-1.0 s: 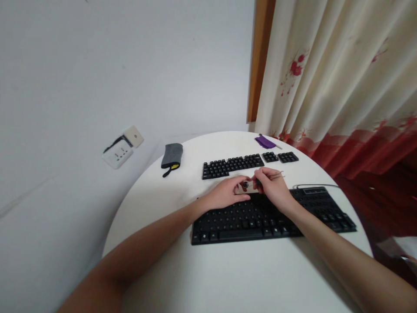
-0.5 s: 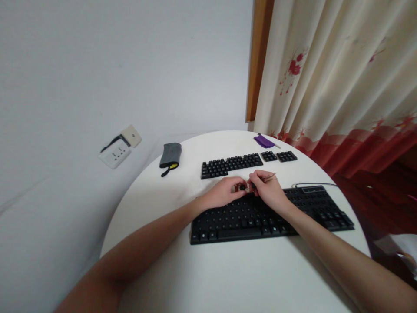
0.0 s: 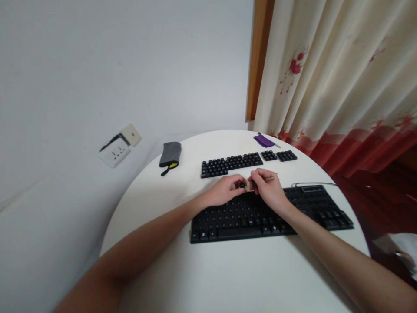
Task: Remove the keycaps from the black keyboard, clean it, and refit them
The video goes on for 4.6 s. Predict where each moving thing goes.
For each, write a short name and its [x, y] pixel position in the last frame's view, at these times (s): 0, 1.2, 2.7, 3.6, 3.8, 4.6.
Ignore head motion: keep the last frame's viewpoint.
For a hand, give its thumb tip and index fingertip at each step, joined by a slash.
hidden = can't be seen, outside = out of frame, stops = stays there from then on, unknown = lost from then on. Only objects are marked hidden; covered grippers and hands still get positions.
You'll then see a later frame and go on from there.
wire keycap puller with black handle: [259, 182] [259, 181] [258, 180] [257, 181] [258, 180] [268, 173]
black keycap: [242, 185] [240, 180] [240, 181] [239, 178] [239, 177] hidden
left hand: [247, 190]/[247, 190] [244, 187]/[247, 183] [245, 186]/[241, 181] [244, 183]/[242, 180] [242, 179]/[241, 178] [234, 161]/[233, 158]
right hand: [250, 170]/[250, 183] [253, 169]/[251, 179] [250, 172]/[252, 181] [249, 173]/[251, 181] [250, 172]/[251, 181] [262, 162]/[261, 171]

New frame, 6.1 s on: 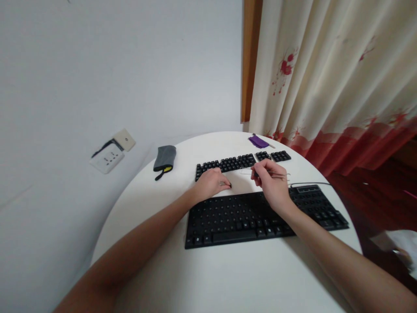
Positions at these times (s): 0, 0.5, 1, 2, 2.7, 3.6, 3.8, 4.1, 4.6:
wire keycap puller with black handle: [262, 175] [260, 175] [260, 176] [260, 177] [260, 177] [260, 177] [261, 176] [264, 174] [262, 183]
black keycap: [230, 186] [229, 174] [224, 174] stops
left hand: [231, 187]/[232, 187] [234, 176]/[235, 177] [229, 176]/[230, 174] [226, 176]/[229, 168] [225, 176]/[228, 168] [225, 176]/[229, 168] [228, 172]/[231, 166] [218, 158]/[223, 157] [233, 213]/[239, 210]
right hand: [255, 163]/[254, 173] [254, 164]/[253, 174] [254, 166]/[252, 175] [254, 166]/[253, 175] [254, 166]/[252, 175] [254, 166]/[253, 175] [255, 166]/[253, 175] [258, 163]/[256, 172] [255, 165]/[252, 188]

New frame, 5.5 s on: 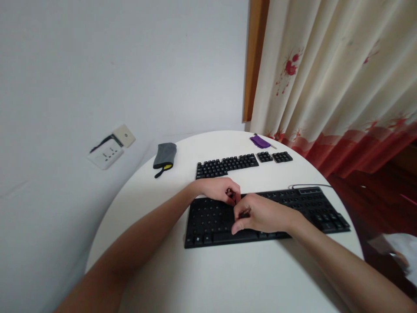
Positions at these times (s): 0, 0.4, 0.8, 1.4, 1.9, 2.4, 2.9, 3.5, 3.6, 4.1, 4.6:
wire keycap puller with black handle: [244, 214] [243, 204] [243, 227] [244, 202] [259, 175] [256, 178] stops
black keycap: hidden hidden hidden [241, 224] [246, 186] hidden hidden hidden hidden hidden hidden
left hand: [234, 208]/[236, 207] [233, 207]/[235, 206] [235, 207]/[238, 208] [234, 205]/[237, 206] [250, 182]/[251, 179] [247, 191]/[249, 184] [249, 194]/[248, 185] stops
right hand: [232, 235]/[242, 230] [227, 213]/[238, 217] [234, 242]/[241, 238] [234, 211]/[240, 213] [246, 171]/[250, 181] [244, 176]/[247, 185] stops

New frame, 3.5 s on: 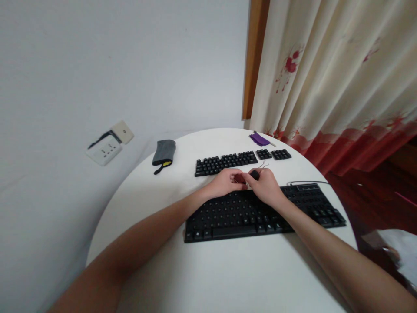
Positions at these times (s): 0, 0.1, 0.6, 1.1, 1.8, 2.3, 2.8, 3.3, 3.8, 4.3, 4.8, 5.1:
left hand: [248, 189]/[248, 182] [248, 189]/[248, 182] [247, 188]/[245, 184] [247, 188]/[245, 184] [247, 189]/[245, 185] [248, 188]/[245, 185] [248, 189]/[245, 185] [247, 184]/[248, 178] stops

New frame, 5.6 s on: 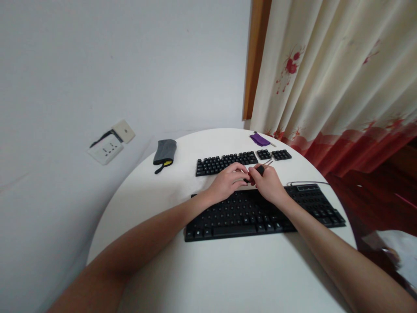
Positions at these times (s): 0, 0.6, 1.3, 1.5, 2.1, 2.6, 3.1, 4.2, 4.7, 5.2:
wire keycap puller with black handle: [260, 170] [261, 171] [270, 163] [273, 162] [272, 162] [270, 164] [270, 164] [252, 198] [248, 203] [246, 195]
black keycap: [246, 181] [248, 184] [239, 166] [242, 170] [233, 171] [230, 170] [229, 169] hidden hidden hidden
left hand: [247, 183]/[251, 181] [251, 187]/[251, 186] [243, 169]/[241, 164] [244, 174]/[243, 170] [237, 173]/[234, 173] [232, 172]/[235, 161] [231, 170]/[235, 157] [239, 176]/[241, 177] stops
right hand: [249, 167]/[250, 177] [250, 168]/[251, 178] [259, 161]/[258, 170] [262, 157]/[261, 166] [262, 157]/[261, 167] [259, 159]/[258, 169] [258, 160]/[258, 169] [243, 208]/[245, 207] [241, 216]/[247, 219] [235, 197]/[244, 207]

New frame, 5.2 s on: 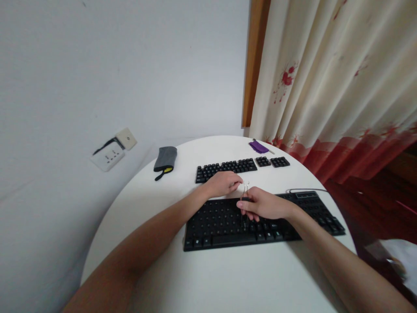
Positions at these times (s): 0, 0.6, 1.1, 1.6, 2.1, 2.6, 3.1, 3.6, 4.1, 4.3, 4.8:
wire keycap puller with black handle: [246, 202] [261, 174] [258, 174] [258, 176] [265, 171] [267, 170] [267, 171] [265, 172] [266, 171] [266, 171] [261, 185]
black keycap: [246, 226] [245, 181] [243, 181] [244, 183] [239, 175] [237, 180] [235, 177] [233, 175] [233, 174] [233, 174] hidden
left hand: [239, 183]/[242, 184] [246, 189]/[247, 179] [243, 184]/[246, 180] [244, 185]/[247, 183] [241, 177]/[244, 174] [239, 183]/[238, 180] [237, 180]/[235, 178] [235, 177]/[237, 165] [234, 176]/[236, 164] [234, 176]/[236, 164] [240, 186]/[242, 187]
right hand: [235, 204]/[245, 214] [250, 170]/[250, 179] [249, 170]/[244, 175] [249, 172]/[244, 177] [258, 164]/[252, 172] [259, 162]/[254, 172] [258, 163]/[254, 173] [256, 164]/[252, 174] [257, 165]/[252, 174] [256, 165]/[252, 175] [250, 188]/[248, 197]

